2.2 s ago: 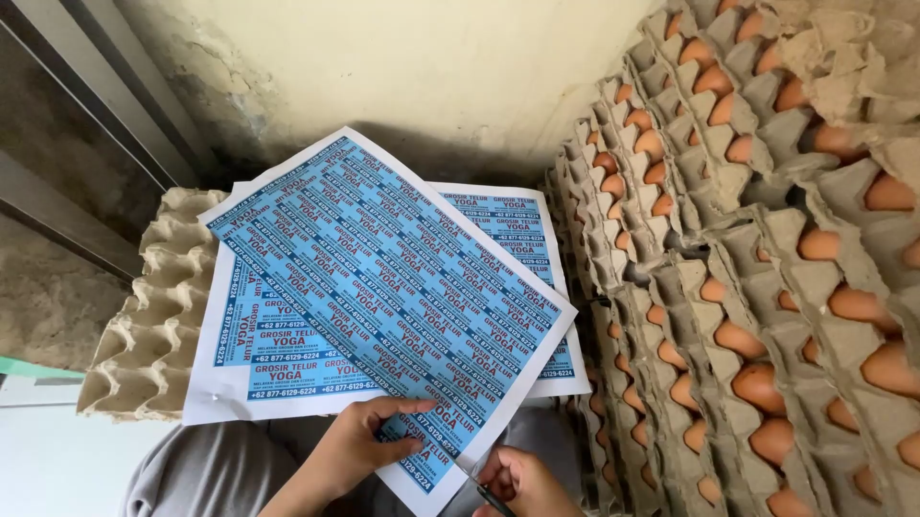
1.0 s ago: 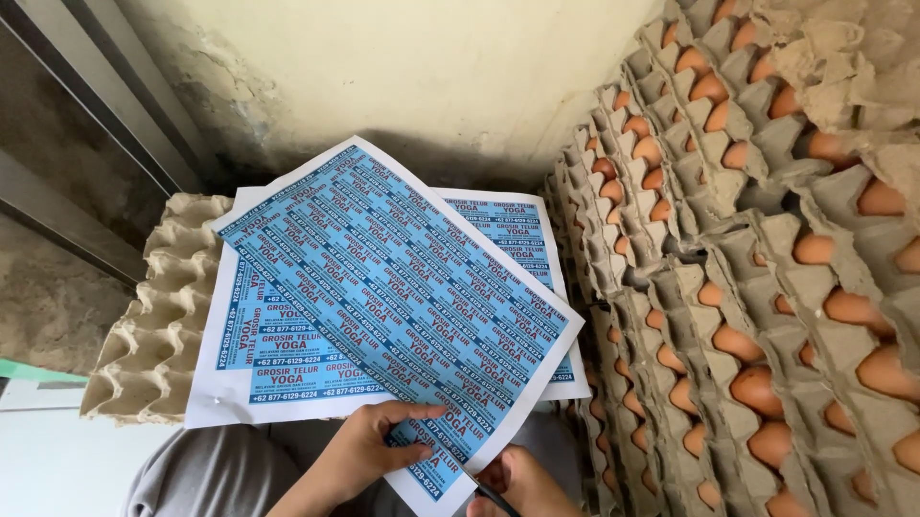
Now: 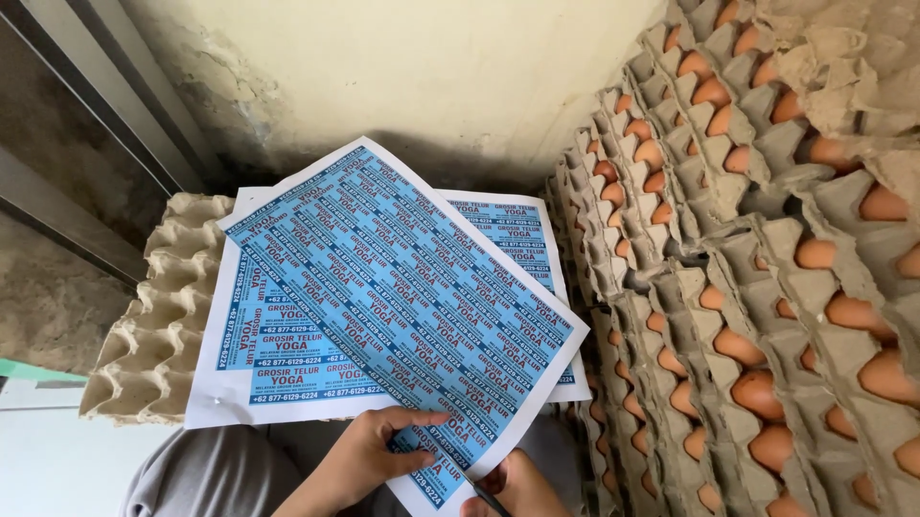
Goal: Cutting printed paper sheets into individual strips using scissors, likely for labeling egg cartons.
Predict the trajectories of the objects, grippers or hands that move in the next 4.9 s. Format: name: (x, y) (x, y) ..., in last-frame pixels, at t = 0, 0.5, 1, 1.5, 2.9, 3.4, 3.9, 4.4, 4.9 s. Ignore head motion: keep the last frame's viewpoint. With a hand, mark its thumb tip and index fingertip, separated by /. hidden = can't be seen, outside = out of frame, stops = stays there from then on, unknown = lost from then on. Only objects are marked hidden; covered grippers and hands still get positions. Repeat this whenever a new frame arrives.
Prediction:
large blue printed label sheet: (404, 294) (406, 296) (407, 297) (407, 297) (408, 300) (405, 302) (320, 299) stops
black-handled scissors: (479, 488) (475, 486) (471, 485) (467, 479) (462, 477) (467, 479) (547, 452) (586, 371) (524, 365)
small blue printed label: hidden hidden hidden hidden hidden (432, 478) (443, 455) (453, 435) (441, 389)
left hand: (434, 461)/(449, 418) (436, 467)/(452, 423) (439, 471)/(454, 428) (439, 470)/(447, 420) (432, 456)/(443, 426) (435, 459)/(446, 423) (430, 437)/(420, 373) (450, 420)/(435, 348) (412, 376)/(402, 352)
right hand: (458, 487)/(462, 440) (458, 484)/(467, 423) (454, 481)/(470, 427) (475, 436)/(456, 474) (465, 442)/(469, 429) (462, 478)/(464, 439) (536, 468)/(541, 438) (564, 376)/(584, 355) (498, 377)/(505, 345)

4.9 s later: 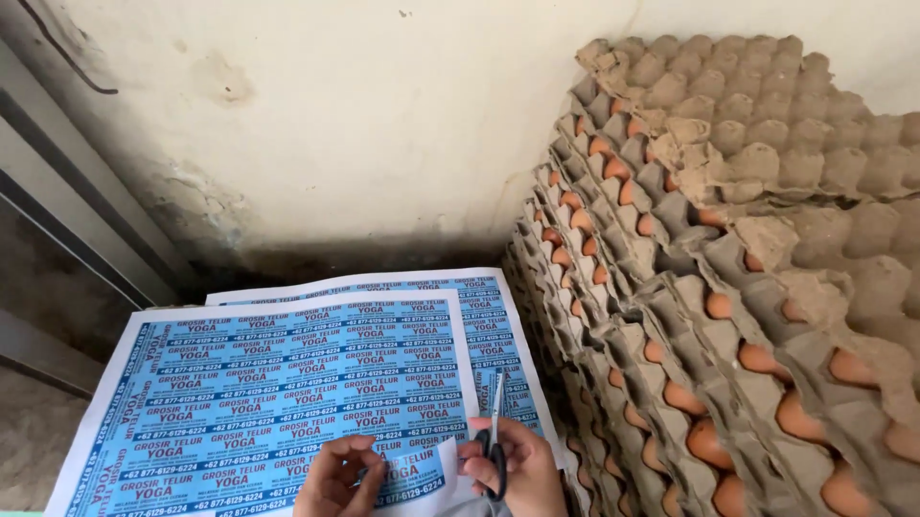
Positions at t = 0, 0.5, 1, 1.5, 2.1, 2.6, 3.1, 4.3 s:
black-handled scissors: (493, 441) (490, 426) (480, 448) (481, 450) (472, 432) outside hidden outside
small blue printed label: (413, 478) (412, 457) (392, 461) (417, 464) (416, 469) (379, 432) (372, 431) (382, 438)
left hand: (382, 469)/(371, 444) (383, 488)/(364, 452) (359, 489)/(346, 464) (429, 515)/(409, 481) (423, 510)/(421, 472) (402, 479)/(386, 435) (395, 475)/(375, 433) (404, 485)/(387, 440)
right hand: (468, 458)/(474, 422) (459, 445)/(468, 415) (448, 471)/(456, 440) (448, 468)/(463, 437) (442, 456)/(450, 419) (430, 512)/outside unknown

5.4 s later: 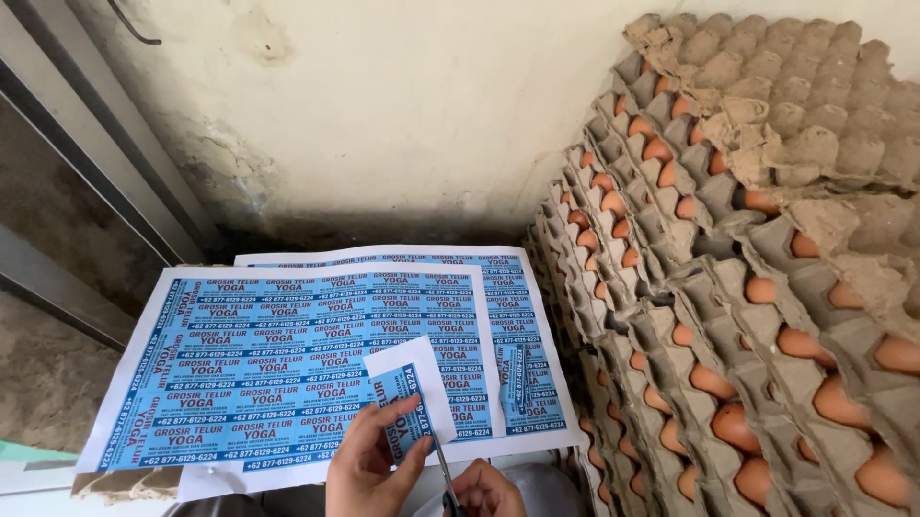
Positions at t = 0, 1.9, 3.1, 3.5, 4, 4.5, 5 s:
small blue printed label: (408, 402) (419, 419) (431, 434) (433, 438) (436, 441) (436, 444) (441, 448)
left hand: (428, 446)/(415, 401) (420, 446)/(410, 406) (433, 459)/(426, 420) (435, 463)/(426, 424) (436, 465)/(427, 424) (439, 469)/(431, 425) (443, 471)/(434, 429)

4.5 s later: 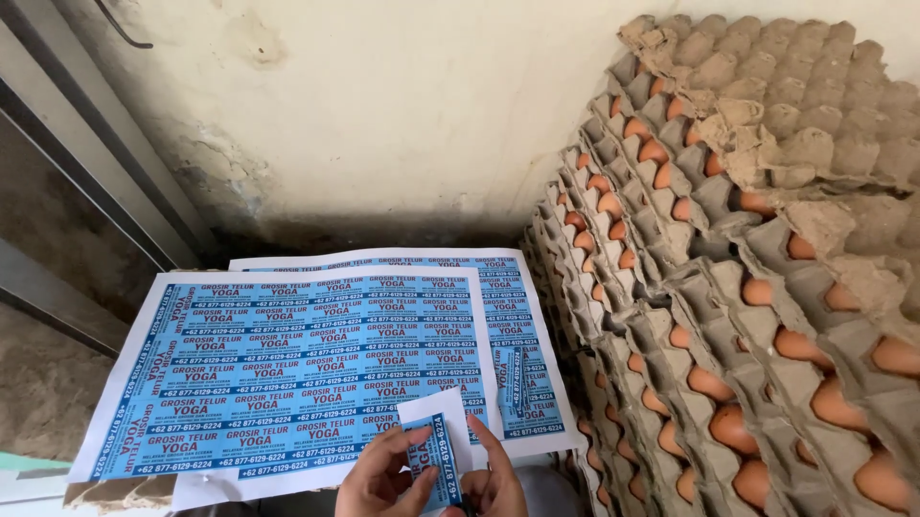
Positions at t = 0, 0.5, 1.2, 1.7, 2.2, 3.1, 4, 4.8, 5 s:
small blue printed label: (434, 449) (439, 453) (441, 456) (433, 457) (388, 449) (404, 471) stops
left hand: (437, 475)/(428, 430) (441, 477)/(432, 434) (444, 480)/(435, 435) (433, 469)/(427, 436) (387, 453)/(400, 418) (423, 459)/(435, 436) (423, 462)/(437, 436) (425, 461)/(439, 436) (427, 458)/(426, 432)
right hand: (436, 496)/(473, 421) (451, 472)/(474, 426) (457, 465)/(476, 433) (439, 492)/(471, 436) (483, 473)/(479, 498) outside/(469, 497) stops

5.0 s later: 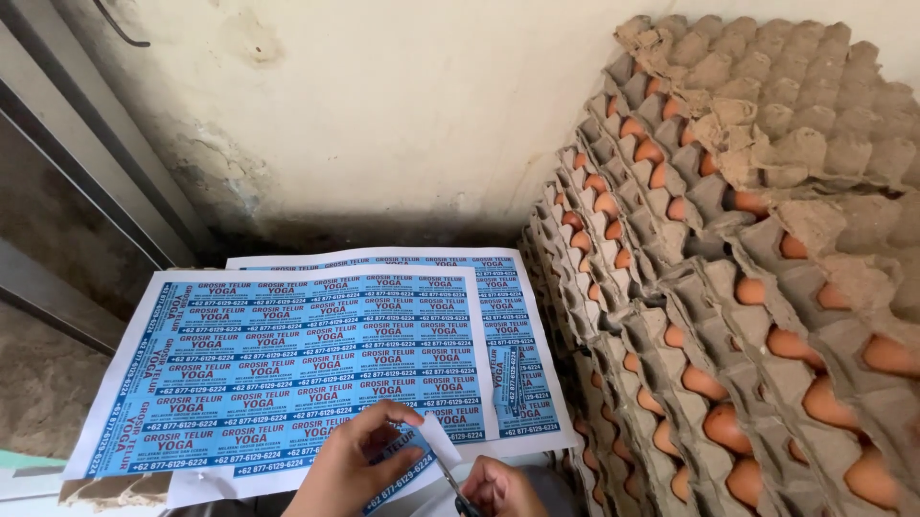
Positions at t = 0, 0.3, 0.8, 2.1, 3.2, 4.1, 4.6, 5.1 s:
small blue printed label: (401, 465) (400, 468) (403, 470) (402, 446) (400, 475) (401, 483) stops
left hand: (421, 455)/(421, 429) (416, 453)/(411, 433) (418, 459)/(417, 437) (397, 446)/(380, 425) (412, 459)/(408, 449) (414, 464)/(413, 455) stops
right hand: (449, 510)/(465, 493) (444, 506)/(464, 490) (447, 498)/(462, 490) (434, 497)/(461, 487) (435, 512)/(455, 499) (436, 506)/(451, 495) (438, 504)/(452, 496) (448, 507)/(465, 492)

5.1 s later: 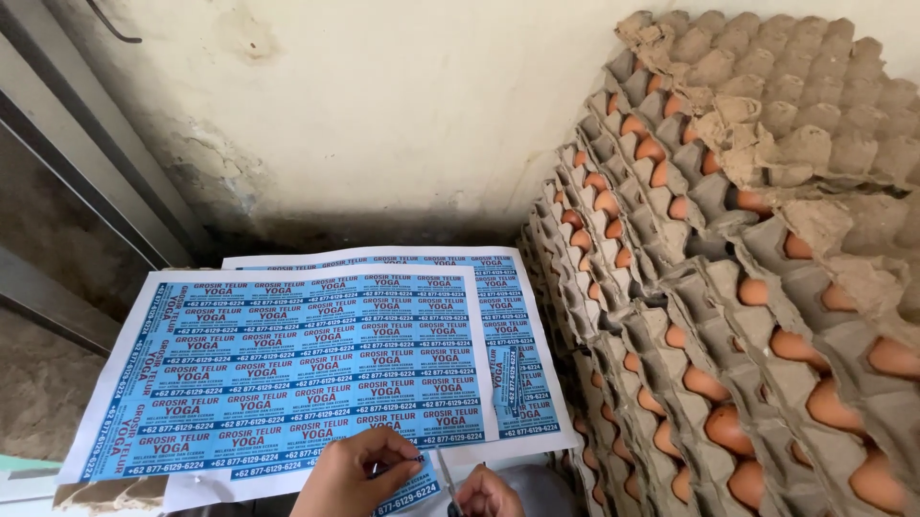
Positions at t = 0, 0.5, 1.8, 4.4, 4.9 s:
large blue printed label sheet: (289, 363) (289, 363) (311, 363) (386, 271) (416, 311)
black-handled scissors: (453, 498) (516, 410) (510, 426) (542, 355) (497, 444)
small blue printed label: (402, 485) (447, 434) hidden hidden hidden
left hand: (420, 469)/(417, 462) (447, 460)/(437, 412) (125, 433)/(86, 411) (265, 418)/(255, 397) (307, 423)/(286, 406)
right hand: (449, 508)/(466, 493) (492, 427)/(510, 403) (494, 440)/(520, 417) (523, 370)/(539, 344) (483, 455)/(486, 434)

